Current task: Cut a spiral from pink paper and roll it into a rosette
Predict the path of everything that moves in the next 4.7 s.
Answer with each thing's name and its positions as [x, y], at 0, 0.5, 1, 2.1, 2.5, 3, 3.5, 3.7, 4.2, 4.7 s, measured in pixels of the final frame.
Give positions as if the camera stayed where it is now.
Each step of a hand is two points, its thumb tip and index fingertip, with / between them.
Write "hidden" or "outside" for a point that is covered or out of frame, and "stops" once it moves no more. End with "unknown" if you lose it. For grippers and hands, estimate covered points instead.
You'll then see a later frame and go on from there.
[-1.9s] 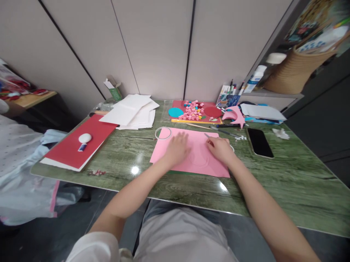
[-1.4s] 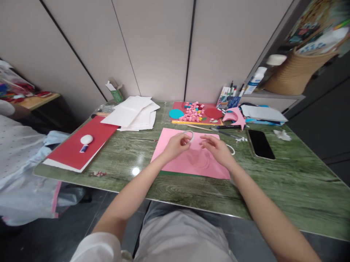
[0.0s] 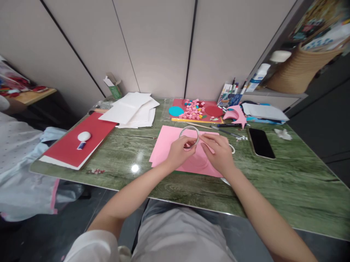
white tape roll: [189, 138] [189, 137] [190, 136] [191, 136] [191, 138] [188, 136] [163, 132] stops
small white tape piece: hidden hidden hidden hidden hidden [215, 134] [207, 136] [201, 144] [199, 146] [199, 153]
left hand: [195, 147]/[198, 141] [195, 148]/[199, 144] [197, 148]/[200, 144] [199, 149]/[199, 145] [200, 147]/[199, 145] [195, 144]/[190, 141] [181, 138]/[180, 134] [199, 147]/[200, 146] [199, 147]/[199, 148] [197, 156]/[199, 156]
right hand: [205, 145]/[200, 138] [202, 146]/[202, 145] [202, 147]/[204, 148] [202, 147]/[204, 148] [202, 144]/[203, 146] [216, 132]/[214, 134] [215, 134]/[208, 138] [209, 137]/[202, 141] [206, 139]/[198, 144] [205, 146]/[204, 147]

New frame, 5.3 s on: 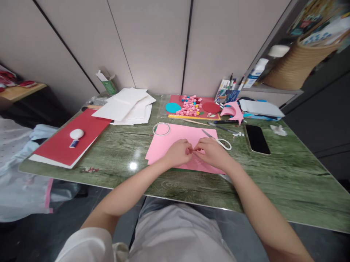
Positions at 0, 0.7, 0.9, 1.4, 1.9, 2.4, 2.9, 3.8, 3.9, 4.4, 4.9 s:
pink paper spiral: [194, 158] [196, 150] [194, 147] [191, 149] stops
small white tape piece: [193, 151] [197, 140] [198, 150] [197, 151] [194, 154] stops
left hand: [190, 154]/[192, 154] [186, 156]/[192, 152] [186, 162]/[192, 154] [190, 167]/[192, 155] [190, 169]/[192, 156] [190, 166]/[192, 156] stops
right hand: [195, 152]/[195, 153] [209, 140]/[200, 142] [211, 150]/[200, 152] [209, 151]/[199, 151] [202, 154]/[196, 154] [200, 151]/[194, 152] [201, 152]/[195, 152] stops

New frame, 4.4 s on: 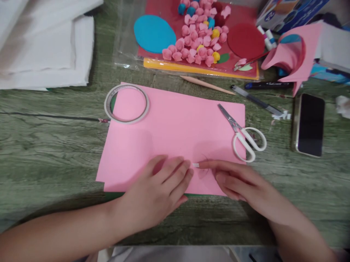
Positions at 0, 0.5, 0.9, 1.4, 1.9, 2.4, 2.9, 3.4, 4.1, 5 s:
pink paper spiral: [195, 168] [195, 167] [195, 167] [195, 167] [197, 168] [195, 166] [196, 169] [195, 178] [193, 157] [190, 164]
small white tape piece: [196, 165] [195, 165] [195, 165] [196, 164] [196, 163] hidden hidden hidden hidden [190, 153]
left hand: [185, 196]/[194, 173] [185, 196]/[193, 171] [187, 196]/[194, 171] [186, 193]/[194, 169] [188, 193]/[195, 170] [190, 193]/[196, 169] [192, 195]/[195, 169] [187, 196]/[198, 176] [188, 155]/[186, 141] [187, 153]/[186, 140]
right hand: [216, 174]/[200, 165] [216, 174]/[200, 164] [215, 174]/[200, 163] [216, 173]/[201, 163] [233, 174]/[215, 163] [209, 185]/[197, 165] [209, 179]/[198, 165] [209, 182]/[198, 165] [198, 168]/[201, 168] [199, 170]/[209, 171]

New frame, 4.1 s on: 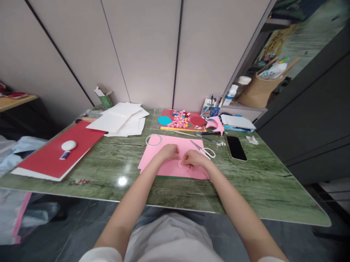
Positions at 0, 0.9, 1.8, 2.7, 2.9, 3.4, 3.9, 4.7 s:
pink paper spiral: [182, 160] [181, 163] [180, 162] [180, 164] [181, 168] stops
right hand: [184, 164]/[187, 167] [185, 165]/[190, 166] [183, 156]/[183, 154] [183, 157]/[183, 157] [184, 160]/[185, 160] [186, 158]/[185, 156] stops

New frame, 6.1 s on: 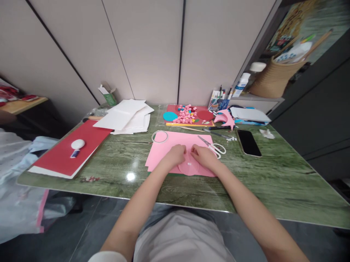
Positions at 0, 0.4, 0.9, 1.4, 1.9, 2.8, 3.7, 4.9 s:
pink paper spiral: [189, 164] [189, 164] [189, 164] [188, 159] [186, 157] [189, 156] stops
left hand: [181, 157]/[185, 154] [181, 157]/[184, 155] [181, 157]/[185, 154] [181, 150]/[186, 147] [191, 145]/[189, 149] [191, 143]/[190, 146] stops
right hand: [192, 153]/[193, 152] [192, 153]/[193, 152] [192, 153]/[193, 152] [192, 147]/[193, 151] [194, 146]/[194, 150] [196, 149]/[193, 150] [196, 146]/[196, 146] [198, 144]/[196, 145]

